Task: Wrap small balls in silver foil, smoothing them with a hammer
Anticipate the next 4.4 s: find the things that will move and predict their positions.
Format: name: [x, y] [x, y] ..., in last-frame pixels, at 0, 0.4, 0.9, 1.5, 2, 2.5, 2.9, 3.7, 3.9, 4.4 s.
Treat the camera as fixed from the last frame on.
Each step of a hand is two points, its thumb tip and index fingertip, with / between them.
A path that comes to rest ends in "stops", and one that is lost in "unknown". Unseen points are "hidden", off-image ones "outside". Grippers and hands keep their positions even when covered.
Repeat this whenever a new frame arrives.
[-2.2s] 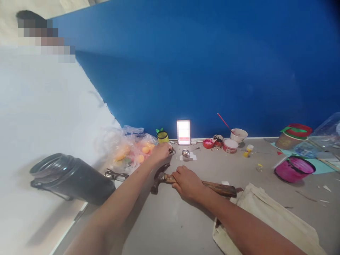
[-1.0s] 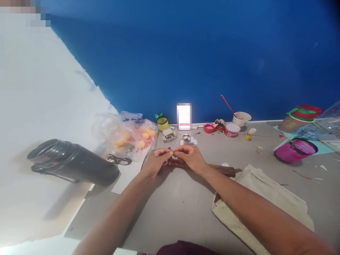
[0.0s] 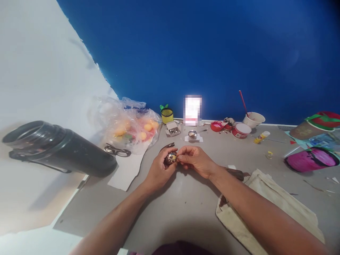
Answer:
wooden-handled claw hammer: [199, 165] [199, 165] [199, 165] [199, 165] [199, 165] [200, 166] [204, 157] [204, 151] [204, 157] [204, 165]
shiny silver ball: [172, 158] [172, 159] [173, 160] [175, 161] [175, 163] [167, 156] [151, 147] [156, 151] [149, 147] [153, 147]
left hand: [176, 162]/[177, 151] [176, 163]/[179, 153] [176, 164]/[180, 153] [178, 166]/[181, 155] [178, 166]/[182, 156] [174, 162]/[173, 148] [158, 154]/[156, 142] [164, 156]/[164, 146] [157, 154]/[154, 140] [161, 151]/[157, 142]
right hand: [177, 158]/[178, 158] [176, 159]/[178, 159] [177, 159]/[178, 159] [176, 161]/[179, 161] [176, 162]/[179, 161] [182, 165]/[186, 160] [187, 153]/[186, 149] [187, 148]/[184, 141] [189, 150]/[186, 142] [183, 160]/[181, 156]

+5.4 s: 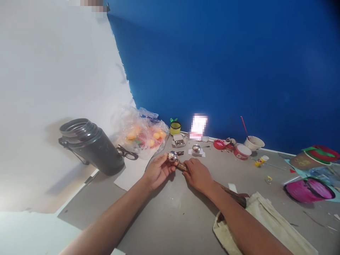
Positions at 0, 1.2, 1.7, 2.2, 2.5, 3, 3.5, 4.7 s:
wooden-handled claw hammer: [206, 181] [198, 200] stops
shiny silver ball: [172, 157] [162, 157] [165, 157] [166, 157] [167, 157] [164, 156] [165, 153] [168, 157]
left hand: [169, 152]/[173, 156] [160, 152]/[164, 151] [166, 162]/[166, 149] [167, 161]/[170, 151] [170, 162]/[167, 147] [167, 161]/[166, 145] [167, 159]/[167, 149] [168, 161]/[170, 152]
right hand: [185, 172]/[185, 169] [179, 189]/[182, 191] [178, 188]/[181, 189] [177, 188]/[182, 189] stops

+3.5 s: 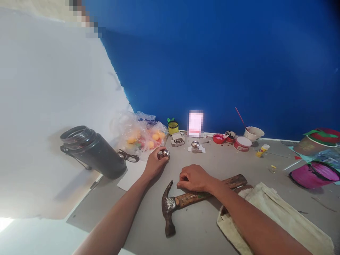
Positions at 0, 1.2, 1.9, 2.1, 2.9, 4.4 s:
shiny silver ball: [165, 153] [167, 155] [167, 156] [167, 157] [169, 154] [195, 143]
shiny silver ball: [195, 145] [195, 145] [195, 145] [195, 145] [195, 145] [204, 142]
left hand: [167, 158]/[166, 148] [168, 160]/[169, 151] [169, 160]/[170, 152] [169, 161]/[170, 153] [171, 159]/[169, 151] [195, 147]/[196, 140]
right hand: [178, 185]/[182, 186] [178, 183]/[182, 185] [178, 182]/[183, 185] [179, 181]/[184, 185] [178, 181]/[182, 184] [204, 143]/[205, 140]

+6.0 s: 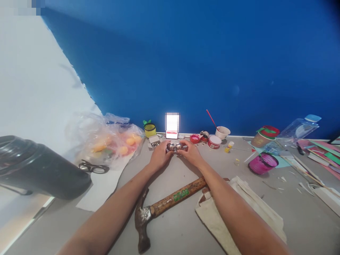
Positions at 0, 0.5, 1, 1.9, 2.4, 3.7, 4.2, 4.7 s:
left hand: [172, 151]/[171, 141] [171, 151]/[172, 142] [172, 151]/[171, 142] [147, 131]/[149, 132] [148, 136]/[151, 136] [118, 143]/[117, 141] unknown
right hand: [179, 151]/[178, 143] [179, 150]/[178, 143] [177, 151]/[177, 143] [177, 144]/[177, 152] [148, 188]/[157, 188] [152, 189]/[157, 190] [150, 188]/[156, 188] [150, 188]/[155, 187]

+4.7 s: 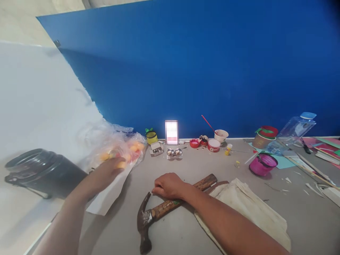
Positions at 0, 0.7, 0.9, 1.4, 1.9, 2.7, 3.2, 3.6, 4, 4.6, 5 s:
small orange ball: hidden hidden [156, 174] [157, 174] [152, 175] [146, 163] hidden hidden hidden [148, 177] [148, 175]
right hand: [152, 192]/[158, 191] [152, 191]/[156, 192] [153, 192]/[157, 194] [153, 192]/[158, 195] [164, 155]/[170, 169] [149, 196]/[158, 200] [150, 195]/[157, 196] [150, 195]/[157, 197] [151, 195]/[158, 197] [152, 174]/[158, 183] [156, 169]/[159, 178]

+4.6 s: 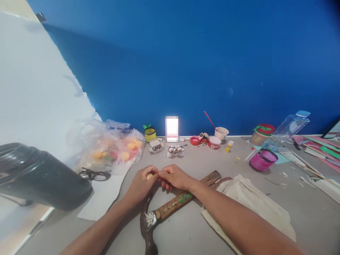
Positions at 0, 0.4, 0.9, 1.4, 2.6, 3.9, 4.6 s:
small orange ball: [150, 176] [150, 175] [152, 171] [152, 170] [154, 172] [153, 172] [147, 174]
left hand: [159, 175]/[159, 181] [155, 181]/[156, 171] [152, 168]/[158, 166] [158, 175]/[157, 165] [156, 175]/[160, 167] [155, 174]/[157, 166] [146, 174]/[150, 169]
right hand: [155, 173]/[160, 183] [159, 167]/[162, 178] [164, 162]/[165, 171] [163, 163]/[165, 172] [159, 170]/[160, 181] [160, 169]/[161, 181] [159, 174]/[161, 184]

